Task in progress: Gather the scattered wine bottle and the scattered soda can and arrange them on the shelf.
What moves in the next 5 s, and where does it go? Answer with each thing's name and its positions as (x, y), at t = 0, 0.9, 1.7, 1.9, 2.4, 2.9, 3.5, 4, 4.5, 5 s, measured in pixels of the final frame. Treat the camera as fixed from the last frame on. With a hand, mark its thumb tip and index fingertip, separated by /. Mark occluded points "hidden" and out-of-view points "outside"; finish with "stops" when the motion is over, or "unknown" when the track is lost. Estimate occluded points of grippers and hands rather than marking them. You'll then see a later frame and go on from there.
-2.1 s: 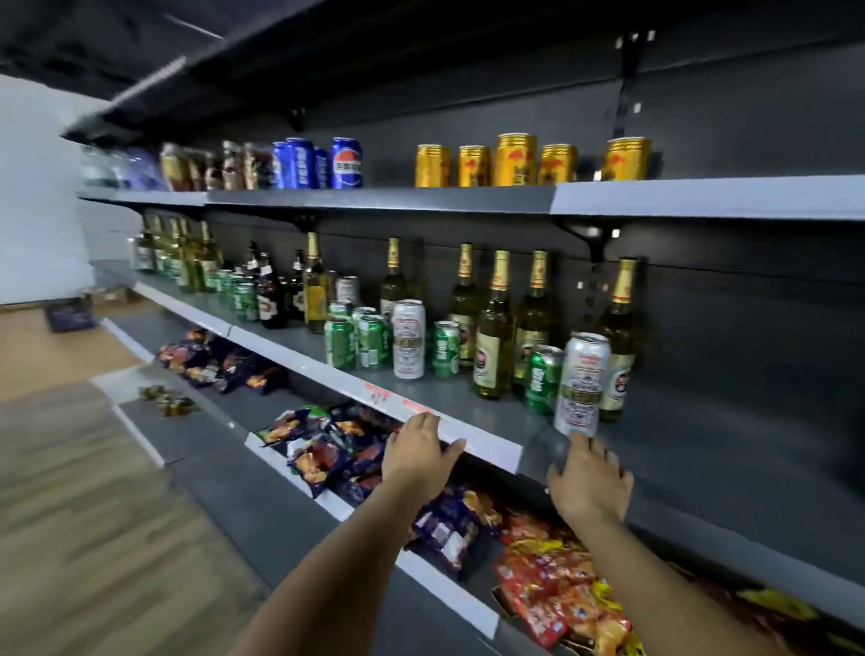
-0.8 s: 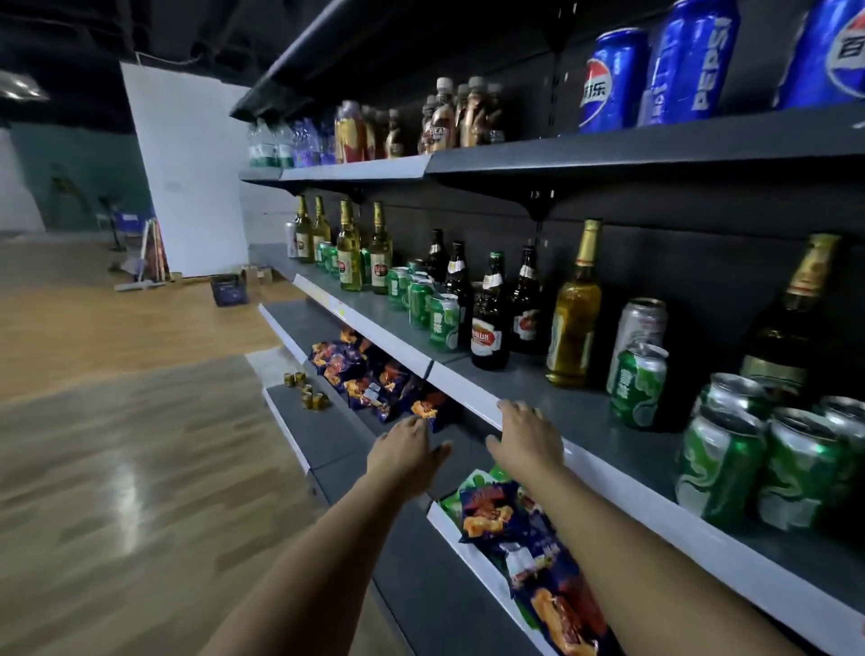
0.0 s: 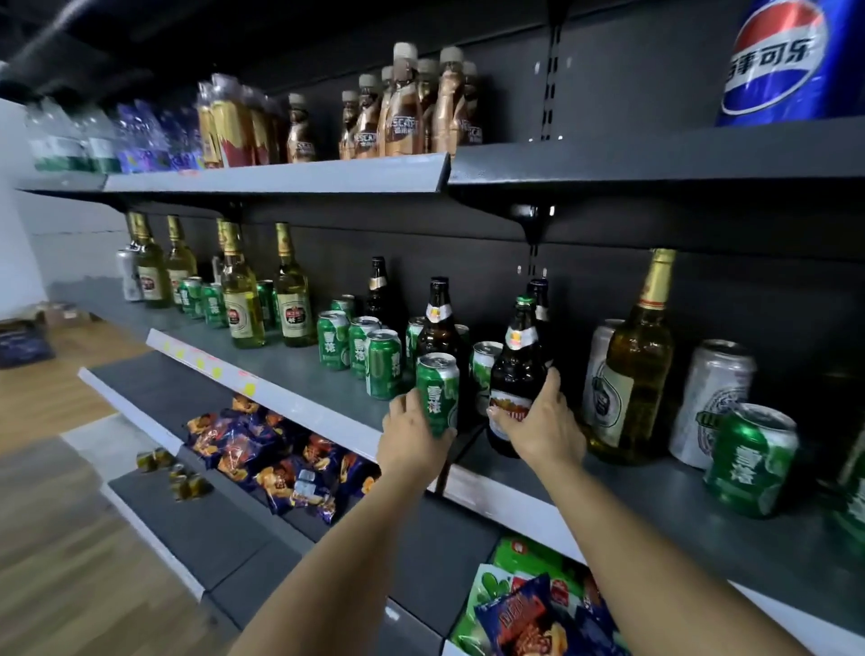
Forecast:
brown beer bottle with green cap: (516, 385) (516, 386) (516, 382) (516, 381) (517, 379) (560, 398) outside hidden hidden hidden
brown beer bottle with blue cap: (438, 335) (438, 335) (438, 335) (439, 340) (453, 348) (470, 371) (637, 537) hidden hidden hidden
green beer can: (437, 392) (391, 379) (387, 381) (387, 381) (387, 381) (387, 381) (387, 381) hidden hidden hidden
left hand: (452, 425)/(416, 387) (414, 385)/(379, 371) (457, 364)/(433, 319) (460, 343)/(412, 327) (471, 365)/(429, 347) (493, 386)/(449, 369) (667, 609)/(598, 503) unknown
right hand: (489, 405)/(556, 363) (489, 391)/(546, 368) (487, 390)/(545, 369) (487, 391)/(545, 370) (489, 389)/(547, 372) (524, 406)/(592, 391) outside unknown

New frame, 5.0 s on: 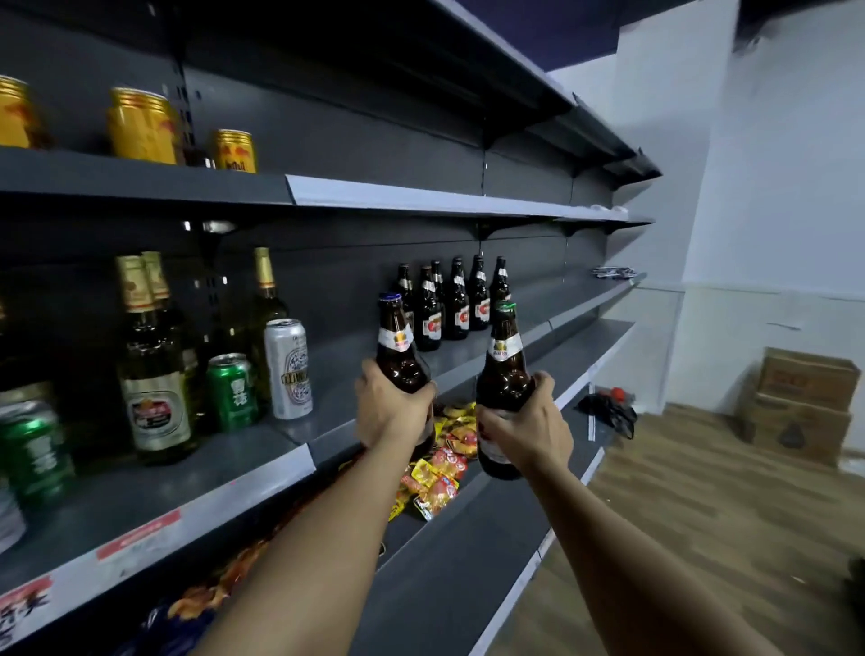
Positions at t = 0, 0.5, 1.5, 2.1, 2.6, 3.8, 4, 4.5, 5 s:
brown beer bottle with green cap: (503, 395) (463, 318) (378, 322) (365, 322) (375, 313) (368, 315) stops
brown beer bottle with blue cap: (401, 375) (386, 327) (347, 325) (342, 324) (375, 319) (393, 317) stops
left hand: (432, 382)/(381, 369) (408, 332)/(369, 327) (363, 332)/(325, 323) (356, 333)/(319, 322) (388, 326)/(356, 317) (398, 336)/(366, 333) (385, 344)/(357, 350) (335, 425)/(289, 433) outside
right hand: (480, 406)/(526, 383) (448, 324)/(475, 315) (371, 330)/(387, 312) (366, 343)/(375, 329) (387, 351)/(382, 339) (400, 353)/(401, 330) (405, 358)/(406, 338) (366, 394)/(357, 373) outside

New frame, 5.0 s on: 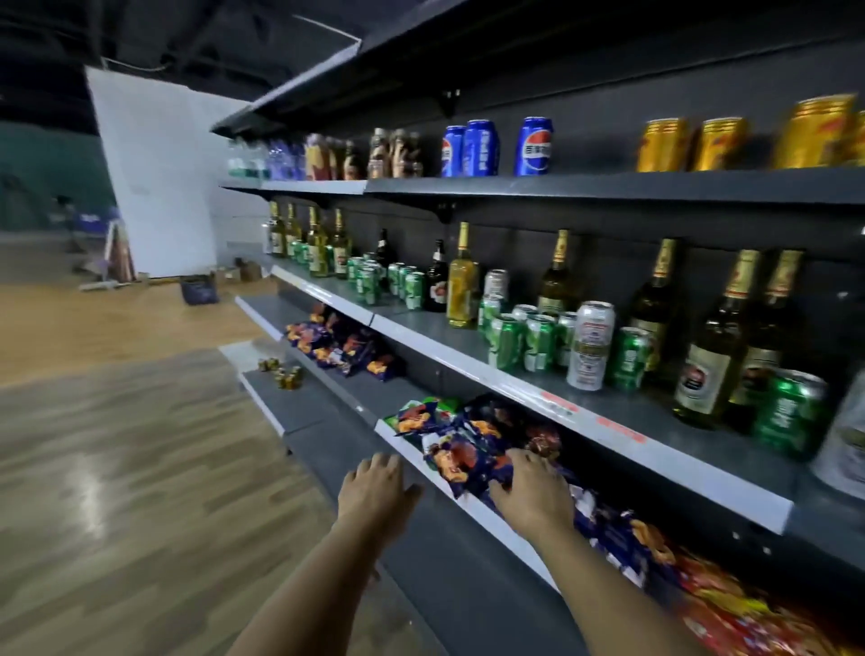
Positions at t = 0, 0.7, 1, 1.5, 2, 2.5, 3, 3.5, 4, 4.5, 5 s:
brown beer bottle with blue cap: (437, 280) (437, 280) (437, 280) (437, 280) (439, 274) (438, 276) (417, 276) (420, 302) (470, 460) (823, 635) outside
green beer can: (415, 289) (415, 289) (415, 289) (415, 289) (417, 286) (409, 279) (396, 269) (376, 274) hidden hidden hidden
left hand: (423, 480)/(401, 458) (359, 371)/(344, 360) (366, 347)/(357, 338) (377, 304)/(374, 296) (421, 284)/(410, 266) (417, 281)/(411, 270) (407, 283)/(408, 267) (423, 311)/(433, 303) (483, 440)/(511, 432) (770, 561)/(795, 545) outside
right hand: (490, 476)/(507, 448) (381, 371)/(392, 359) (388, 339)/(399, 331) (404, 295)/(425, 283) (428, 289)/(455, 274) (420, 286)/(445, 287) (405, 287)/(429, 282) (410, 311)/(435, 313) (467, 462)/(492, 494) (771, 618)/outside outside

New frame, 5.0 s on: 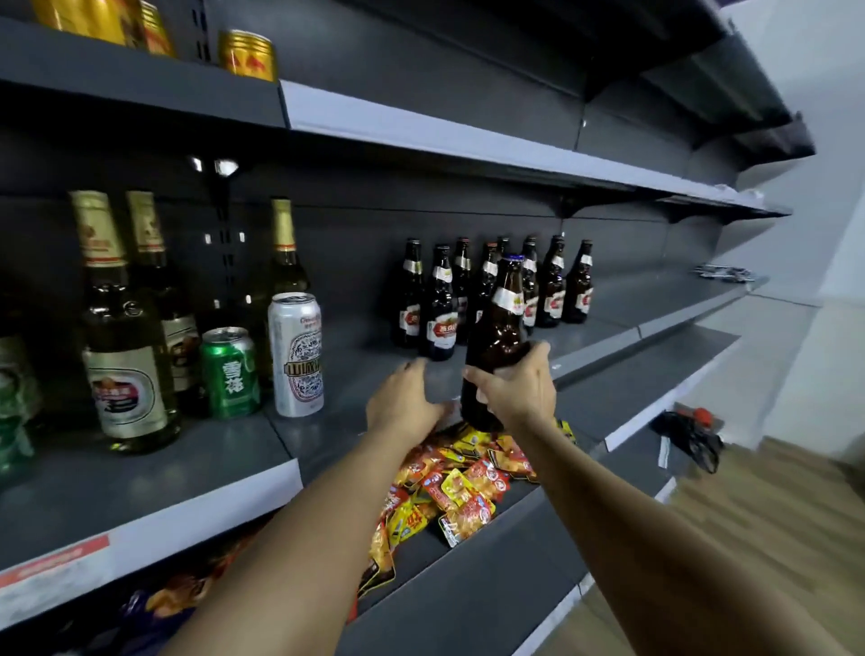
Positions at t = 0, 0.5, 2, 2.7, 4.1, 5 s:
brown beer bottle with blue cap: (497, 348) (408, 310) (369, 302) (374, 306) hidden hidden
left hand: (456, 401)/(426, 359) (405, 353)/(391, 345) (370, 342)/(344, 328) (372, 367)/(355, 352) unknown
right hand: (462, 366)/(516, 355) (378, 336)/(416, 314) (374, 348)/(383, 321) (387, 353)/(385, 339) unknown

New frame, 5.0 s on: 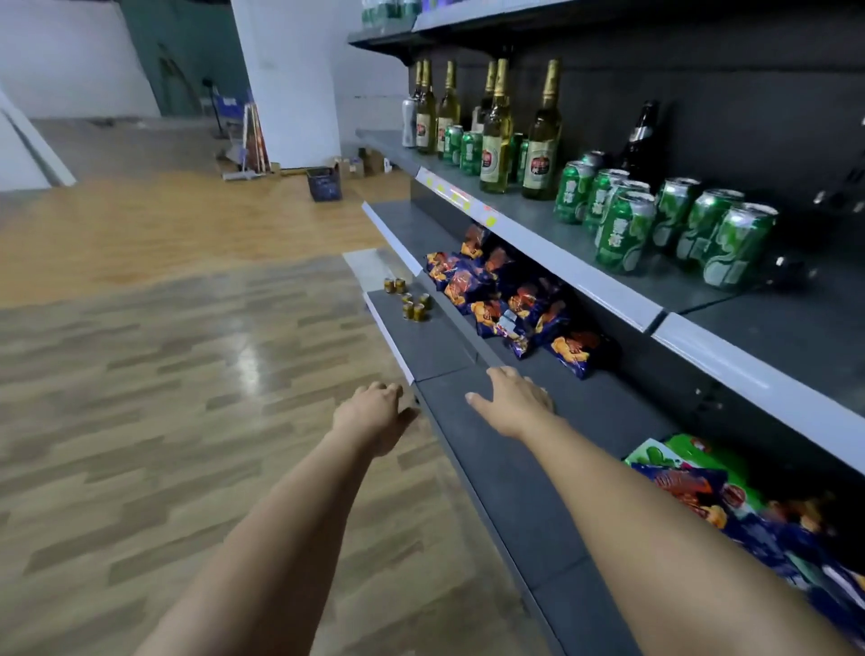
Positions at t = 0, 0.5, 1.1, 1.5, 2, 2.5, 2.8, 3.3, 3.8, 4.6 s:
brown beer bottle with blue cap: (641, 151) (641, 151) (641, 151) (641, 151) (641, 151) (641, 151) (641, 151) (641, 151) (627, 165) (597, 132)
green beer can: (604, 200) (604, 200) (604, 200) (604, 200) (604, 200) (570, 179) (559, 164) (525, 122) stops
left hand: (416, 404)/(397, 395) (393, 309)/(386, 304) (432, 220)/(428, 218) (474, 195)/(476, 194) (525, 189)/(530, 183) (578, 182)/(584, 149) (586, 179)/(589, 166) (583, 173)/(585, 157) stops
right hand: (468, 391)/(490, 368) (421, 301)/(445, 291) (460, 204)/(476, 200) (513, 172)/(535, 156) (577, 171)/(614, 149) (588, 178)/(629, 168) (600, 185)/(636, 171) (610, 157)/(652, 130) (611, 160)/(670, 138) (582, 132)/(618, 119)

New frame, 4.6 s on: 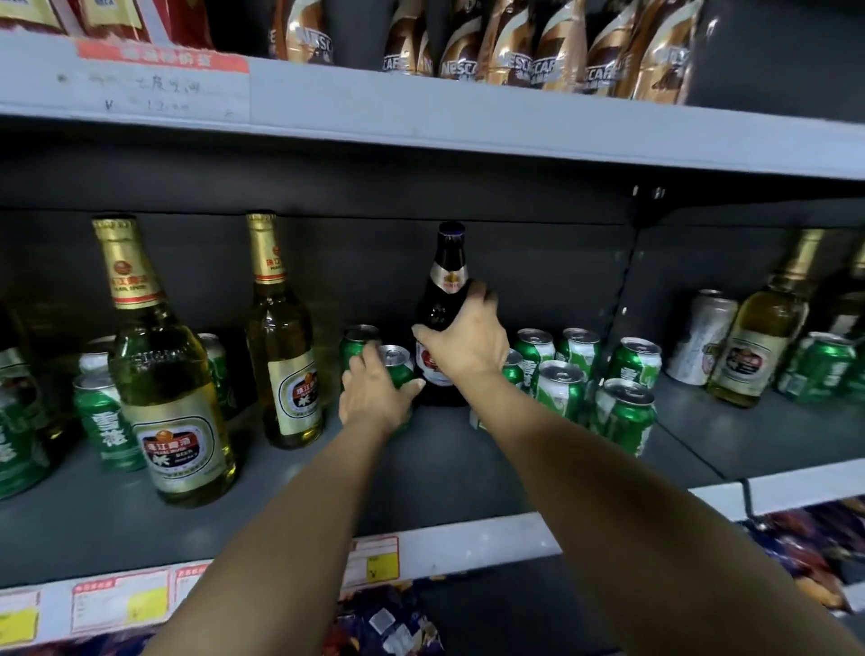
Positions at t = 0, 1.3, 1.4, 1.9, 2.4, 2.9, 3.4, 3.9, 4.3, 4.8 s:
brown beer bottle with blue cap: (443, 318) outside outside outside outside outside outside outside stops
left hand: (420, 376)/(366, 341) outside outside outside outside outside outside outside outside outside
right hand: (415, 323)/(464, 295) outside outside outside outside outside outside outside outside outside

